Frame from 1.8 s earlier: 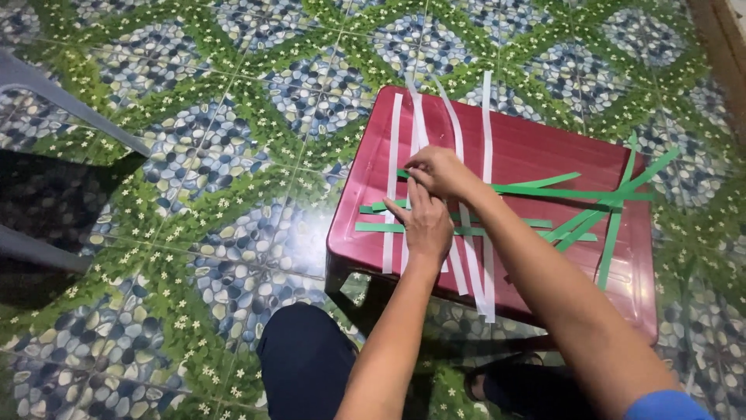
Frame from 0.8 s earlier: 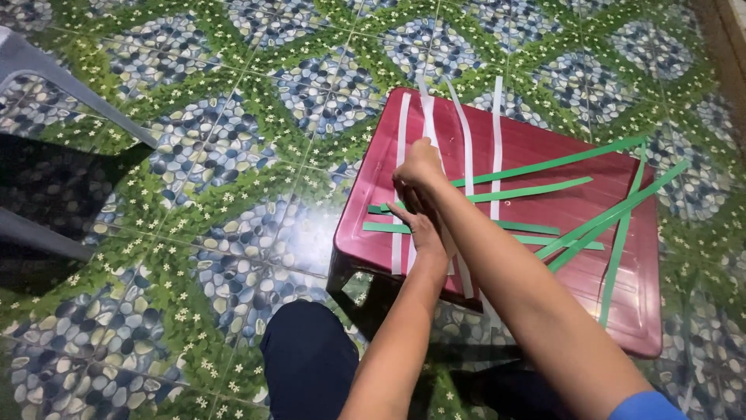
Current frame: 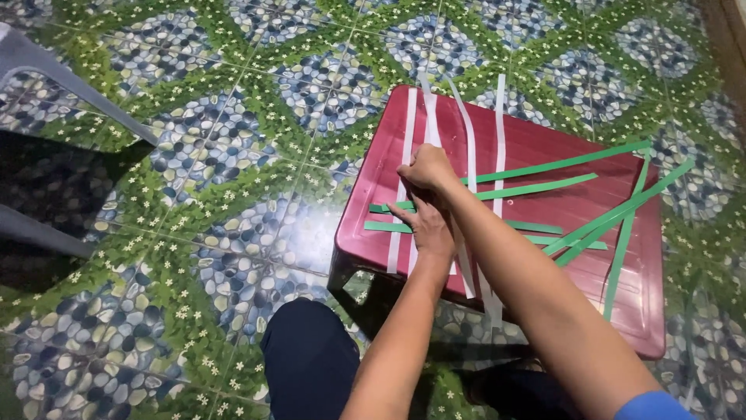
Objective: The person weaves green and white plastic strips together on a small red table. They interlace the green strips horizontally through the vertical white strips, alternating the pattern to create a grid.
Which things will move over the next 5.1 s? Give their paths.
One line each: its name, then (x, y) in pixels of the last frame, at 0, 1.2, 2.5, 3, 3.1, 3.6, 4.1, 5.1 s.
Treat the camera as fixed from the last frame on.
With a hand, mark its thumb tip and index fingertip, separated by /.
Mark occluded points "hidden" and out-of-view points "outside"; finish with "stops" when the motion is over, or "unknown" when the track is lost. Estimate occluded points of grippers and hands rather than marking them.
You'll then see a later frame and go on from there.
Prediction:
long green plastic strip: (522, 170) (522, 192) (529, 189) (532, 180) (534, 179) (530, 193) stops
right hand: (401, 170)/(408, 170) (499, 188)/(495, 183) (495, 214)/(490, 205) (496, 209)/(494, 191) (497, 204)/(500, 180) (496, 203)/(495, 189) (499, 209)/(497, 203) (507, 198)/(508, 188)

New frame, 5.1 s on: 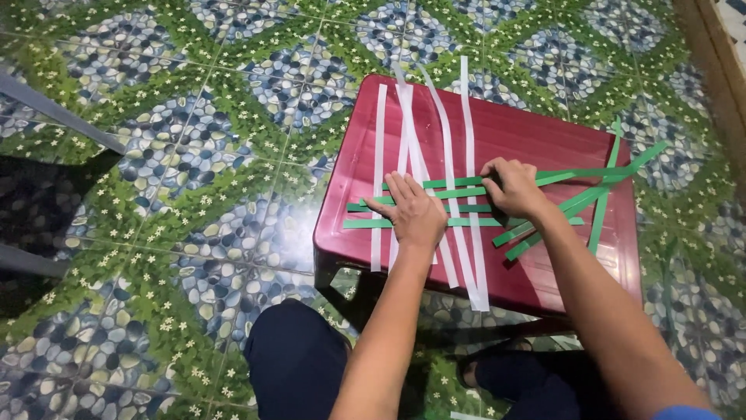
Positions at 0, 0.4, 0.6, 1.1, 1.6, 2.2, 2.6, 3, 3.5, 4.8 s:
long green plastic strip: (504, 178) (505, 177) (503, 176) (485, 179) (487, 185) (487, 191) (488, 195) (489, 197) stops
straight white plastic strip: (378, 177) (378, 177) (378, 177) (378, 177) (378, 177) (378, 177) (378, 177) (387, 183) stops
left hand: (428, 199)/(406, 176) (429, 199)/(407, 172) (428, 199)/(406, 171) (426, 198)/(407, 172) (423, 197)/(410, 176) (419, 194)/(412, 183) (417, 191)/(415, 189) (418, 192)/(417, 191) stops
right hand: (483, 183)/(484, 173) (485, 178)/(485, 171) (488, 176)/(486, 170) (469, 181)/(465, 174) (473, 185)/(463, 184) (470, 194)/(463, 183) (467, 199)/(463, 191) stops

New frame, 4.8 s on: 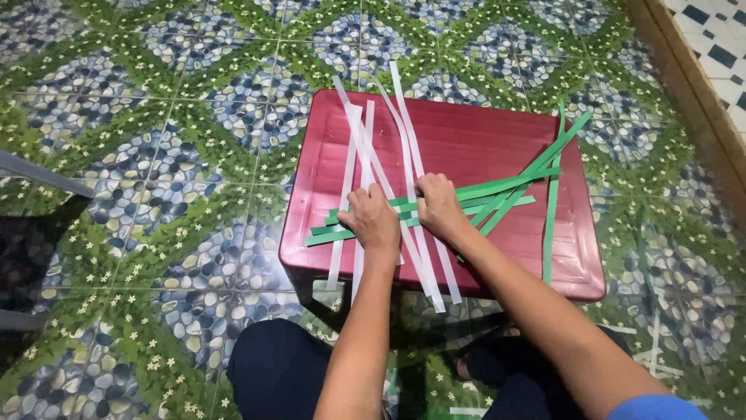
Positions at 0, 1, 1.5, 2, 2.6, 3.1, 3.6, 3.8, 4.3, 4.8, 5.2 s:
long green plastic strip: (445, 196) (432, 188) stops
straight white plastic strip: (346, 196) (346, 196) (346, 196) (346, 196) (341, 201) (335, 200) (339, 199) (332, 205) stops
left hand: (377, 197)/(378, 199) (384, 199)/(375, 194) (381, 193)/(375, 194) (384, 190)/(371, 188) (356, 204)/(350, 200) (352, 194)/(339, 197) (360, 201)/(350, 201) (370, 204)/(357, 198) (380, 199)/(364, 183) (375, 196)/(360, 184) (382, 198)/(359, 185)
right hand: (424, 199)/(420, 195) (385, 197)/(376, 187) (382, 191)/(379, 183) (386, 188)/(387, 182) (341, 225)/(334, 216) (346, 244)/(341, 227) (346, 237)/(343, 224) (359, 194)/(347, 188) (361, 186)/(368, 190) (384, 190)/(375, 187) (388, 195)/(375, 188)

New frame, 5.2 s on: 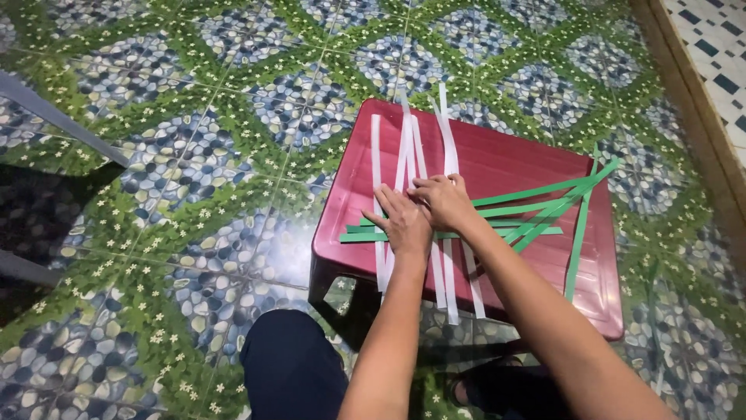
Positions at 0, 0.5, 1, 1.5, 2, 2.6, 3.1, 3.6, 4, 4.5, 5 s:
green plastic strip: (523, 229) (523, 229) (523, 229) (523, 229) (523, 229) (523, 229) (523, 229) (523, 229) (523, 229) (542, 207) (544, 208)
right hand: (423, 205)/(411, 196) (412, 197)/(410, 192) (413, 195)/(401, 183) (409, 196)/(398, 181) (405, 194)/(399, 182) (422, 191)/(417, 183) (445, 187)/(444, 166) (440, 198)/(437, 181) (461, 204)/(462, 179) (459, 243)/(459, 186) (470, 234)/(477, 179)

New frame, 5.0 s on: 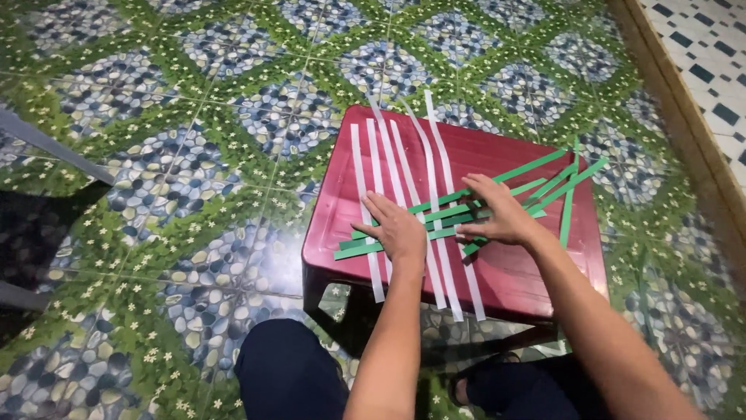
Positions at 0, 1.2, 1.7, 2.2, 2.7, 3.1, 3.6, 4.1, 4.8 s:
long white plastic strip: (452, 205) (478, 213) (491, 223) (495, 303) (506, 319) (517, 333) (516, 333) (514, 329) (507, 331)
left hand: (401, 212)/(378, 196) (400, 212)/(378, 195) (400, 212)/(377, 196) (401, 214)/(374, 194) (400, 214)/(374, 194) (402, 213)/(374, 193) (422, 201)/(414, 158) (471, 227)/(462, 209) (461, 225)/(455, 205)
right hand: (459, 233)/(462, 179) (493, 260)/(497, 260) (511, 281)/(515, 278) (525, 396)/(521, 394) unknown

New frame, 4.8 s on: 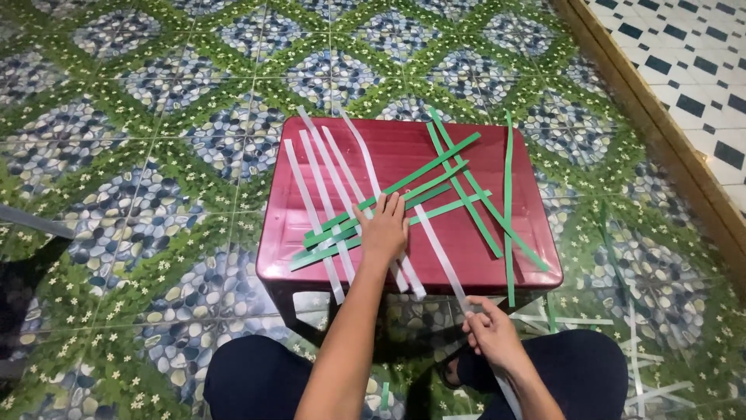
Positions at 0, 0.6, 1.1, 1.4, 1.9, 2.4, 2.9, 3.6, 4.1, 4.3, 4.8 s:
long white plastic strip: (466, 307) (463, 305) (466, 305) (467, 302) (472, 292) (475, 290) (461, 266) (445, 236) (439, 236) (440, 237) (458, 250)
right hand: (468, 313)/(463, 303) (466, 310)/(460, 304) (462, 296)/(473, 291) (433, 251)/(441, 244) (441, 245)/(440, 240) (431, 234)/(439, 230) (409, 207)/(416, 199) (410, 199)/(420, 197) (407, 194)/(411, 200) (403, 198)/(414, 198) (409, 187)/(416, 194)

